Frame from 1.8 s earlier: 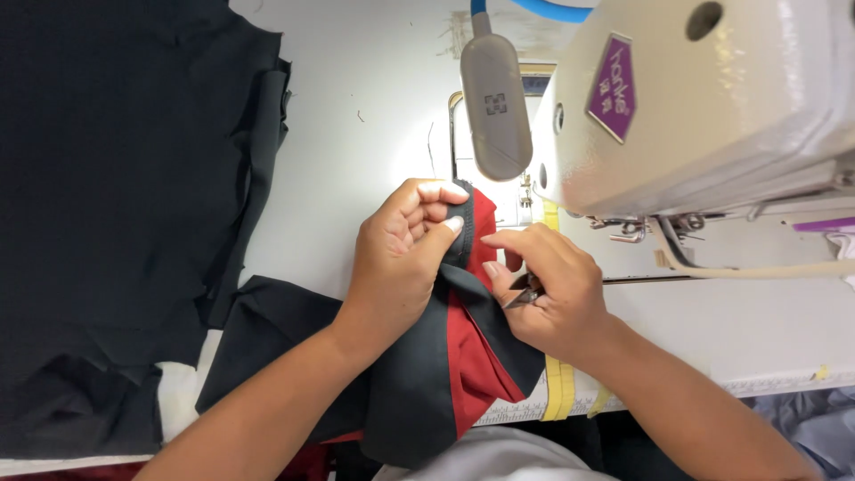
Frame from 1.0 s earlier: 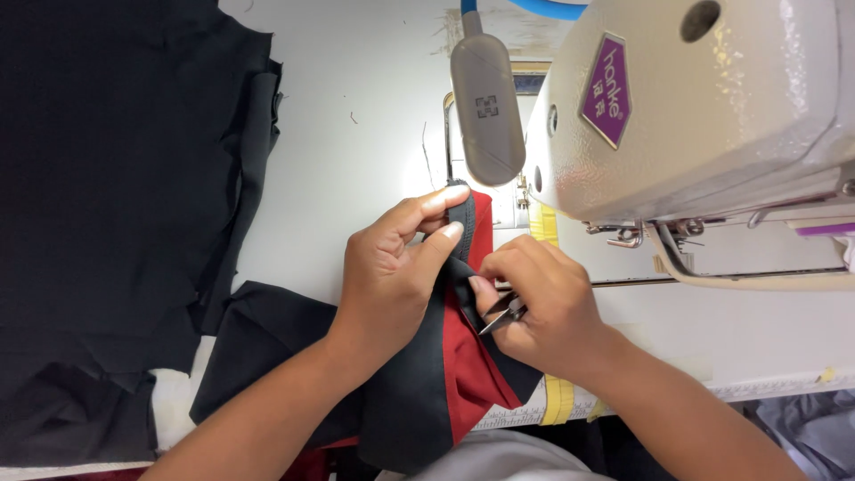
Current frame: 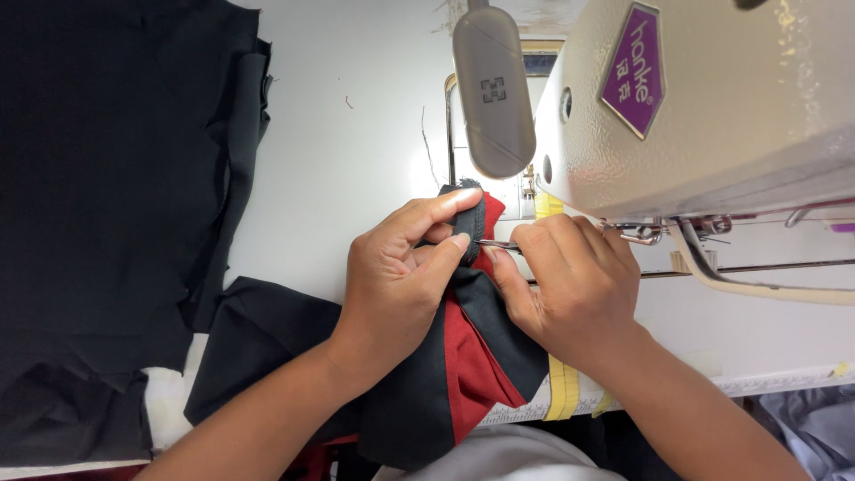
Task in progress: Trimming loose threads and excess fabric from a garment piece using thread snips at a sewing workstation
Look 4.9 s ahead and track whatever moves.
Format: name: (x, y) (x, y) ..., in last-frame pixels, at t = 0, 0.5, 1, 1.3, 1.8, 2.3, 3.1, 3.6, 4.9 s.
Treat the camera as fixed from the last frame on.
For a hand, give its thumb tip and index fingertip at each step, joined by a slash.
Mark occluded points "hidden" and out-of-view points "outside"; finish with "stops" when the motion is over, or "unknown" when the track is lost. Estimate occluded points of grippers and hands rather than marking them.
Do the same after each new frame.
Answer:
metal thread snips: (509, 246) (519, 246) (515, 249) (518, 252) (521, 247) (522, 247) (521, 251) (519, 251) (539, 253)

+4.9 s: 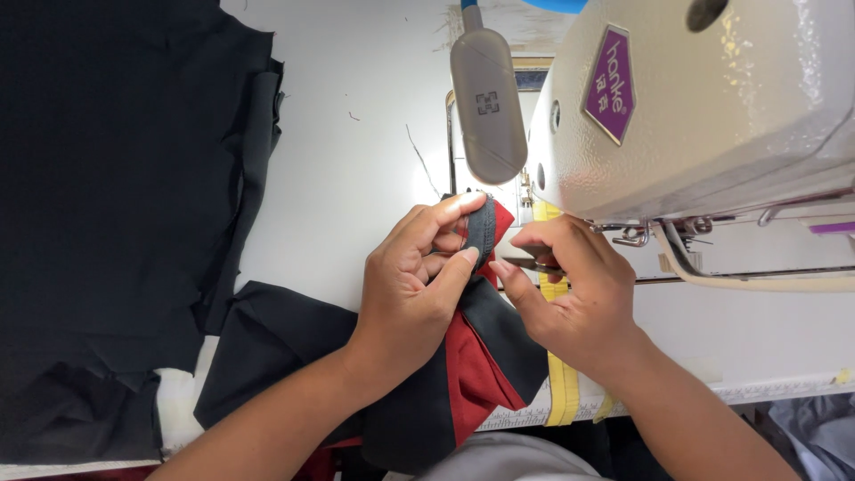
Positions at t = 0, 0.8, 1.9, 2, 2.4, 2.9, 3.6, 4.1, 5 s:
metal thread snips: (537, 259) (571, 256) (528, 259) (515, 252) (519, 246) (511, 257) (511, 260) (512, 258) (518, 258)
left hand: (466, 253)/(483, 202) (461, 242)/(449, 177) (461, 235)/(458, 227) (469, 236)/(464, 227) (468, 247)/(469, 225) (470, 246)/(467, 221) (473, 247)/(469, 225) (472, 250)/(471, 225) (467, 245)/(466, 220)
right hand: (504, 260)/(519, 250) (511, 251)/(527, 281) (484, 274)/(504, 241) (497, 253)/(502, 240) (510, 247)/(517, 240) (502, 262)/(506, 249) (504, 260)/(509, 261) (506, 258)/(514, 267) (514, 259)/(521, 265)

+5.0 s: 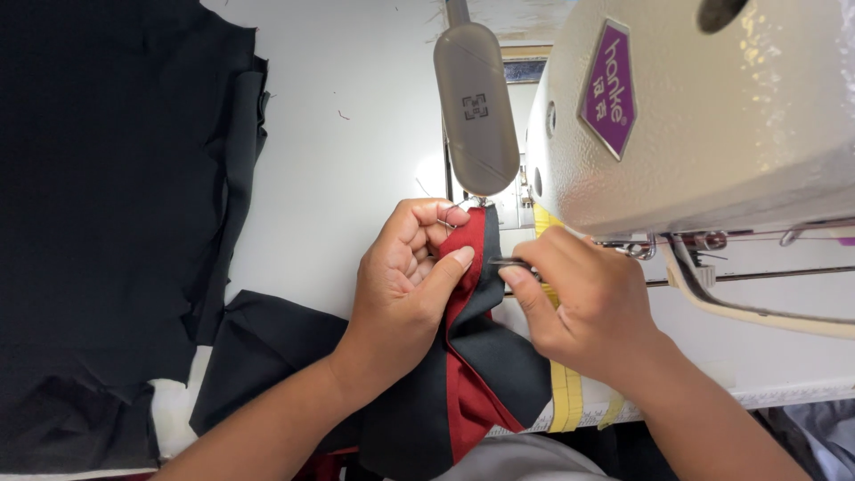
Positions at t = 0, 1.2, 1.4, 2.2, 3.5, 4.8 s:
metal thread snips: (518, 265) (555, 285) (554, 289) (517, 253) (528, 257) (527, 262)
left hand: (464, 252)/(462, 226) (478, 252)/(468, 227) (482, 261)/(474, 235) (471, 241)/(462, 220) (474, 252)/(464, 230) (474, 252)/(463, 233)
right hand: (514, 266)/(522, 272) (505, 261)/(503, 272) (506, 258)/(501, 274) (510, 262)/(512, 240) (517, 256)/(533, 251) (517, 257)/(536, 257)

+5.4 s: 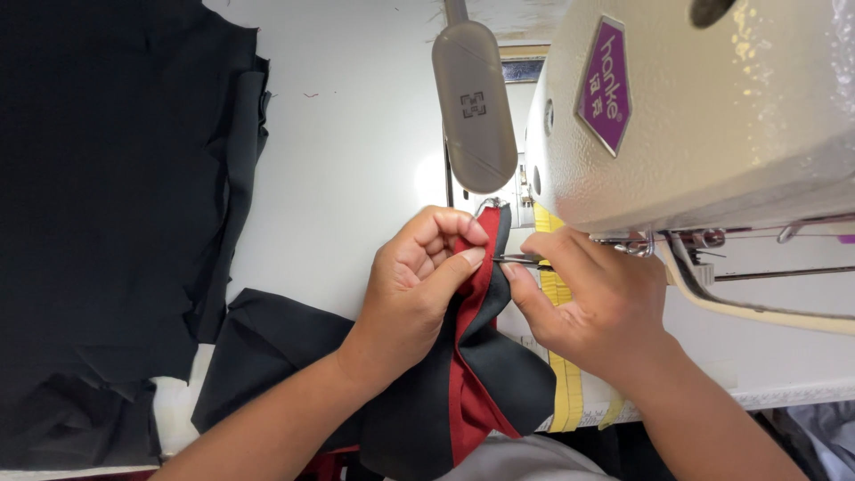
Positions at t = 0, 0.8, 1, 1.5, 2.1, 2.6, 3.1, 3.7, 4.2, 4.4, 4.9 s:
metal thread snips: (528, 261) (528, 261) (528, 261) (522, 263) (515, 267) (556, 267) (542, 253) (521, 253) stops
left hand: (479, 255)/(480, 239) (479, 255)/(486, 243) (479, 254)/(485, 242) (479, 255)/(488, 246) (476, 248)/(473, 235) (484, 253)/(489, 240) (477, 247)/(467, 225) stops
right hand: (516, 257)/(530, 256) (518, 255)/(537, 257) (520, 254)/(536, 259) (511, 262)/(520, 258) (506, 272)/(528, 283) (515, 250)/(535, 270) (503, 266)/(518, 239) (510, 252)/(532, 255) (513, 252)/(533, 257) (515, 252)/(534, 257) (517, 250)/(544, 276)

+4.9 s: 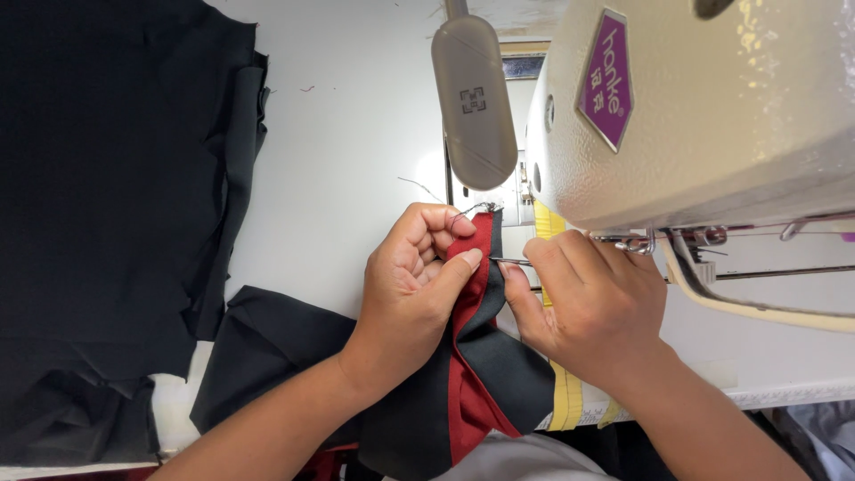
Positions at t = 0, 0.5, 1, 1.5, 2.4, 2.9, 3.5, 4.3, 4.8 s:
metal thread snips: (521, 262) (519, 265) (524, 262) (526, 263) (518, 264) (523, 263) (552, 265) (552, 258) (537, 255)
left hand: (474, 254)/(468, 231) (476, 258)/(474, 231) (474, 255)/(465, 232) (469, 250)/(460, 229) (473, 254)/(467, 231) (478, 256)/(466, 231) (478, 252)/(462, 231) (481, 245)/(483, 223) (508, 268)/(483, 262)
right hand: (518, 254)/(546, 280) (507, 265)/(523, 267) (517, 260)/(531, 264) (525, 258)/(538, 265) (514, 258)/(537, 274) (506, 264)/(513, 264) (504, 275)/(506, 248) (514, 254)/(541, 272) (506, 243)/(503, 260)

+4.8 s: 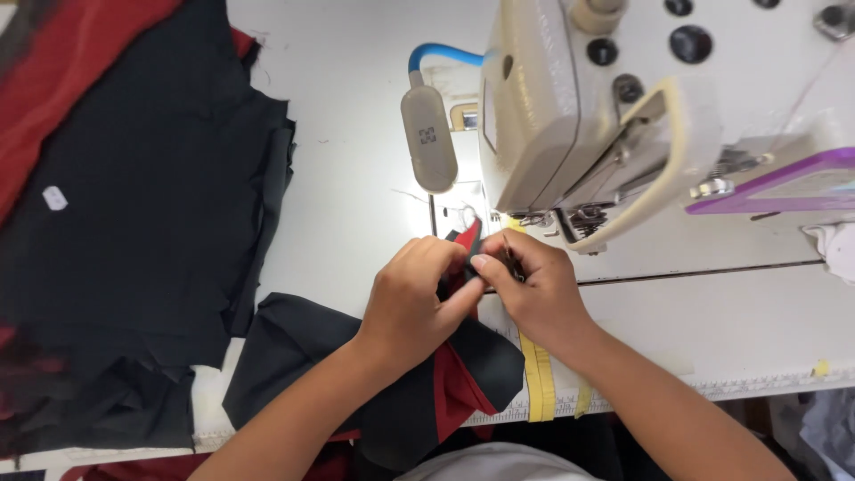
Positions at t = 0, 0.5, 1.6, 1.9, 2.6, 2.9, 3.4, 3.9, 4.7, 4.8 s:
metal thread snips: (513, 262) (514, 265) (497, 258) (495, 260) (494, 259) (489, 261) (504, 257) (494, 260) stops
left hand: (487, 274)/(464, 270) (454, 255)/(458, 256) (445, 254)/(453, 259) (446, 254)/(454, 259) (446, 256)/(454, 261) (451, 257)/(441, 274) stops
right hand: (484, 252)/(483, 268) (478, 250)/(475, 262) (489, 264)/(501, 250) (489, 265)/(504, 253) (490, 262)/(502, 250) (490, 251)/(511, 271) (485, 265)/(489, 257) (485, 255)/(502, 255) stops

